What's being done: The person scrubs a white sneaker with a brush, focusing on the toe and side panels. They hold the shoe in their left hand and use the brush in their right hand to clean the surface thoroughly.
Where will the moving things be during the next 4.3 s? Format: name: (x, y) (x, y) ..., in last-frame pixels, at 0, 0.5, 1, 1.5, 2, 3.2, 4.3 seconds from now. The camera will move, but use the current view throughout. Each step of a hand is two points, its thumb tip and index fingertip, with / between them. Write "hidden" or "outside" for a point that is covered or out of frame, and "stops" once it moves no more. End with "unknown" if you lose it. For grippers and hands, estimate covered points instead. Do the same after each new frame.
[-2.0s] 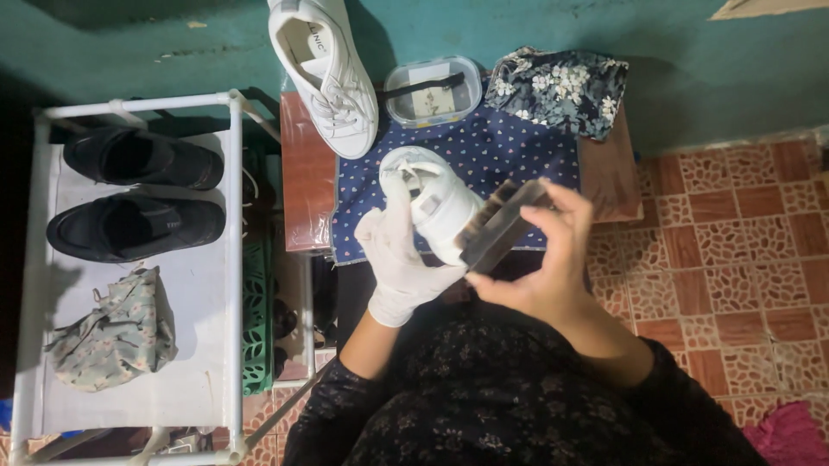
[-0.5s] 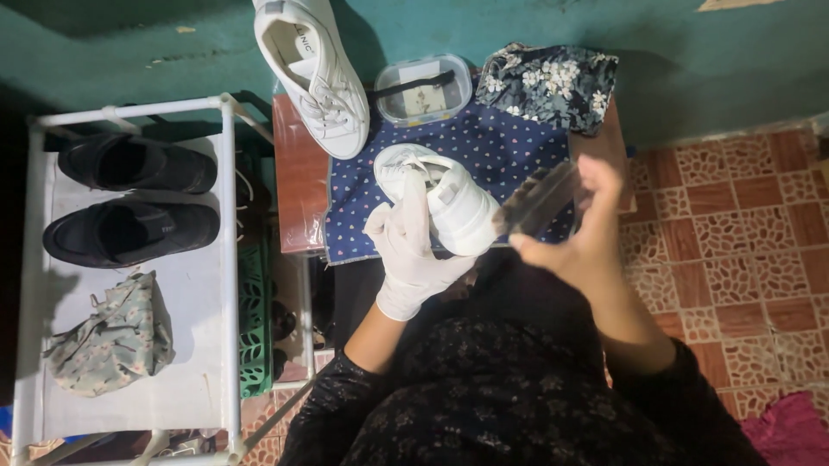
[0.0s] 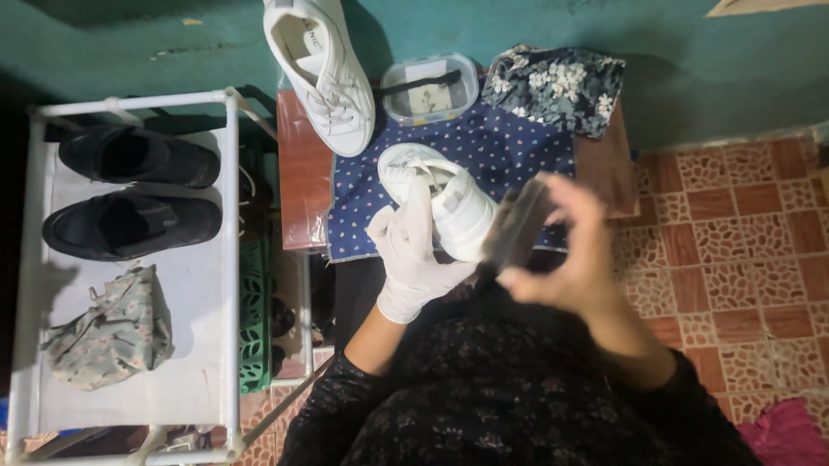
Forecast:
white sneaker: (440, 201) (437, 200) (440, 199) (438, 199) (431, 201) (419, 204) (435, 200)
dark shoe brush: (516, 227) (510, 223) (524, 206) (518, 210) (494, 247) (471, 236) (492, 219)
left hand: (489, 255)/(421, 188) (490, 246)/(421, 182) (486, 238)/(415, 177) (479, 231)/(404, 180) (475, 232)/(393, 169) (456, 279)/(383, 182) (491, 269)/(430, 195)
right hand: (487, 277)/(542, 180) (488, 263)/(543, 185) (502, 241)/(561, 172) (491, 252)/(549, 190) (477, 305)/(524, 219) (446, 292)/(498, 203) (465, 267)/(530, 202)

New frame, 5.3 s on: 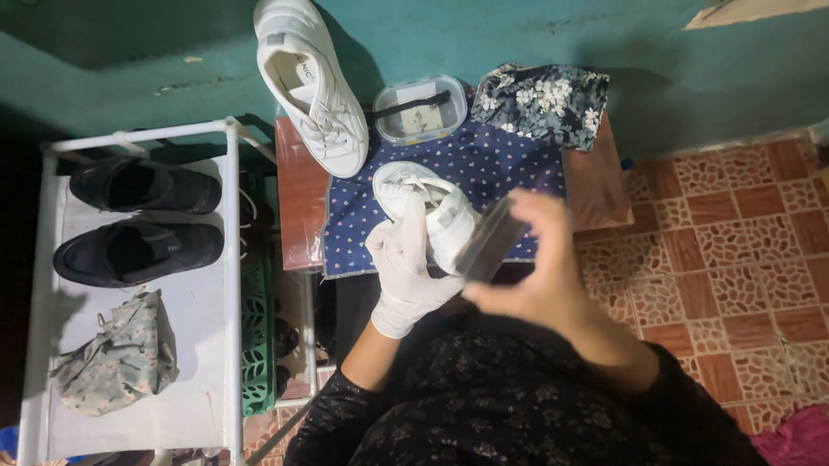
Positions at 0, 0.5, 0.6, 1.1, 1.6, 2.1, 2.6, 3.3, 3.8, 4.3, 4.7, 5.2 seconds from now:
white sneaker: (433, 214) (431, 209) (429, 209) (428, 210) (428, 209) (438, 209) (432, 207) (427, 202) (399, 211) (306, 231) (299, 233) (313, 228)
dark shoe brush: (491, 241) (503, 221) (482, 251) (492, 239) (507, 216) (551, 204) (525, 184) (518, 209) (556, 172) (553, 185) (552, 191) (539, 194)
left hand: (473, 259)/(416, 201) (470, 233)/(393, 186) (465, 240)/(393, 186) (459, 231)/(379, 185) (469, 223)/(384, 185) (474, 239)/(398, 168) (473, 239)/(390, 194) (478, 225)/(385, 169) (447, 253)/(346, 159) (301, 295)/(232, 218) (297, 298)/(232, 218) (313, 283)/(240, 202)
right hand: (463, 289)/(513, 208) (475, 265)/(536, 183) (458, 298)/(513, 218) (468, 287)/(530, 208) (477, 259)/(550, 178) (531, 246)/(606, 176) (491, 218)/(570, 134) (487, 259)/(561, 173) (508, 203)/(601, 134) (533, 215)/(599, 154) (534, 219)/(595, 161) (524, 224)/(577, 165)

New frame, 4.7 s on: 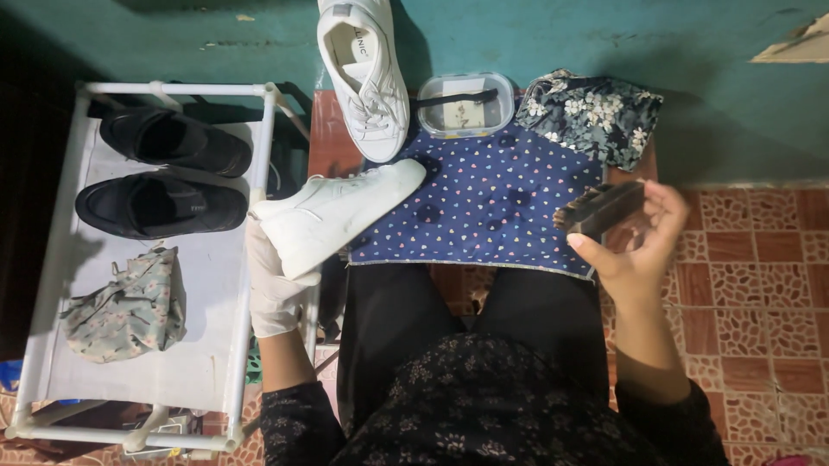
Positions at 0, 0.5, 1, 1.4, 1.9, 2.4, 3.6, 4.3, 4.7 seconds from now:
white sneaker: (334, 215) (352, 213) (468, 216) (475, 218) (477, 215) (480, 207) stops
dark shoe brush: (600, 211) (587, 212) (555, 224) (569, 210) (554, 212) (556, 222) (580, 200) (559, 229) (591, 213)
left hand: (325, 280)/(269, 189) (347, 269)/(281, 175) (522, 255)/(459, 170) (510, 277)/(460, 182) (512, 271)/(466, 186) (519, 267)/(474, 191) (523, 253)/(468, 187) (526, 252)/(465, 188) (519, 243)/(450, 190)
right hand: (575, 236)/(652, 188) (566, 240)/(634, 189) (512, 263)/(607, 189) (527, 239)/(641, 175) (518, 246)/(621, 186) (517, 250)/(614, 189) (533, 227)/(650, 164) (523, 269)/(604, 193) (541, 240)/(648, 179)

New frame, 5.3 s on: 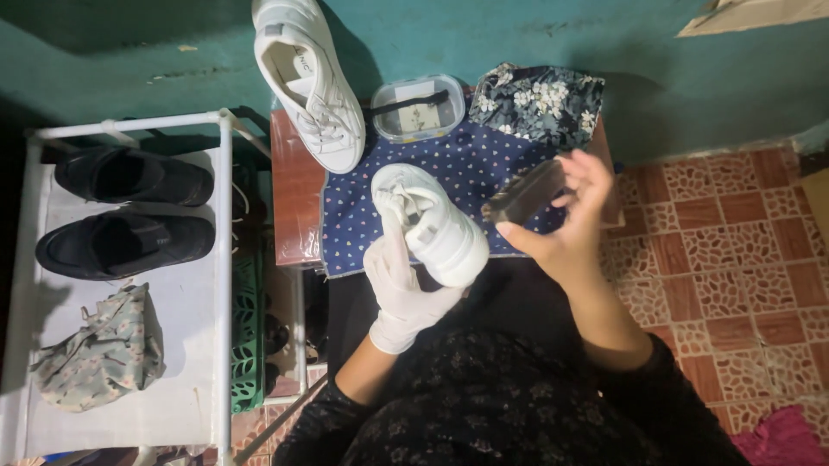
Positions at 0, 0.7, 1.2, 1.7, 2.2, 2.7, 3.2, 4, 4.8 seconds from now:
white sneaker: (431, 224) (422, 225) (424, 222) (426, 216) (432, 215) (435, 214) (436, 213) (428, 217) (402, 230)
dark shoe brush: (525, 194) (489, 205) (484, 219) (473, 243) (487, 249) (502, 235) (552, 192) (497, 247) (465, 240)
left hand: (476, 267)/(388, 214) (472, 259)/(384, 215) (483, 274)/(405, 208) (478, 273)/(411, 208) (474, 256)/(413, 200) (475, 262)/(405, 194) (477, 252)/(402, 195) (473, 261)/(376, 206) (440, 292)/(336, 221)
right hand: (500, 226)/(585, 155) (467, 244)/(535, 165) (459, 263)/(524, 180) (450, 291)/(502, 215) (464, 296)/(517, 215) (477, 282)/(531, 192) (514, 250)/(573, 175) (480, 279)/(537, 195) (466, 282)/(496, 189)

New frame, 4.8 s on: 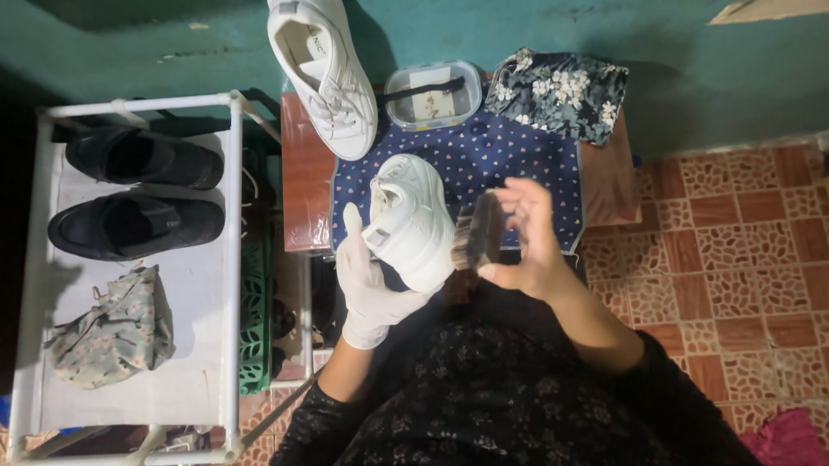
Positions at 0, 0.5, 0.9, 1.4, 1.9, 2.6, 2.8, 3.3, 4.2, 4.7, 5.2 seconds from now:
white sneaker: (412, 223) (419, 223) (432, 220) (432, 214) (437, 208) stops
dark shoe brush: (477, 234) (481, 256) (493, 216) (484, 244) (477, 255) (489, 227) (477, 244) (484, 242) (488, 253) (490, 259) (536, 207)
left hand: (449, 286)/(346, 211) (461, 285)/(366, 206) (466, 252)/(392, 201) (474, 275)/(398, 202) (462, 235)/(423, 204) (488, 247)/(429, 202) (497, 308)/(424, 206) (483, 257)/(427, 196) (477, 237)/(426, 192) (478, 254)/(419, 190) (479, 253)/(406, 193)
right hand: (476, 278)/(510, 183) (479, 312)/(500, 201) (472, 261)/(526, 179) (463, 300)/(525, 221) (456, 308)/(508, 231) (467, 271)/(527, 188) (455, 299)/(508, 219) (457, 295)/(511, 219) (466, 304)/(509, 231) (472, 310)/(514, 232) (501, 243)/(581, 176)

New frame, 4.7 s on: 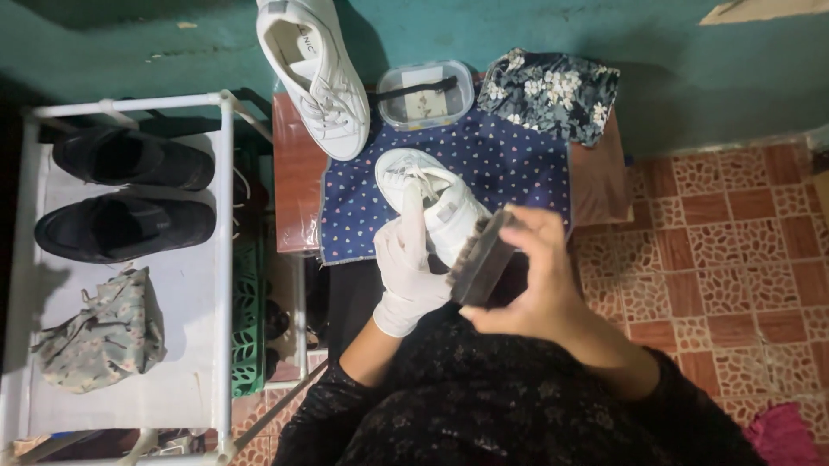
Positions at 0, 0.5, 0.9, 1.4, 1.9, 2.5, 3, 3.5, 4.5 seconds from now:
white sneaker: (438, 205) (433, 205) (435, 206) (423, 231) (394, 240) (394, 236) (414, 240) (425, 238) (419, 233)
dark shoe brush: (482, 258) (527, 205) (500, 251) (523, 226) (459, 257) (453, 261) (462, 239) (471, 214) (459, 229)
left hand: (470, 253)/(410, 189) (471, 251)/(397, 192) (481, 258)/(395, 191) (462, 294)/(351, 218) (418, 322)/(321, 240) (430, 306)/(335, 233) (443, 301)/(361, 233) (457, 305)/(379, 227) (469, 296)/(379, 219)
right hand: (465, 309)/(505, 230) (493, 241)/(571, 174) (477, 298)/(536, 221) (510, 278)/(584, 186) (458, 318)/(489, 198) (446, 322)/(481, 211) (458, 249)/(501, 165) (462, 243)/(502, 165) (451, 285)/(494, 166)

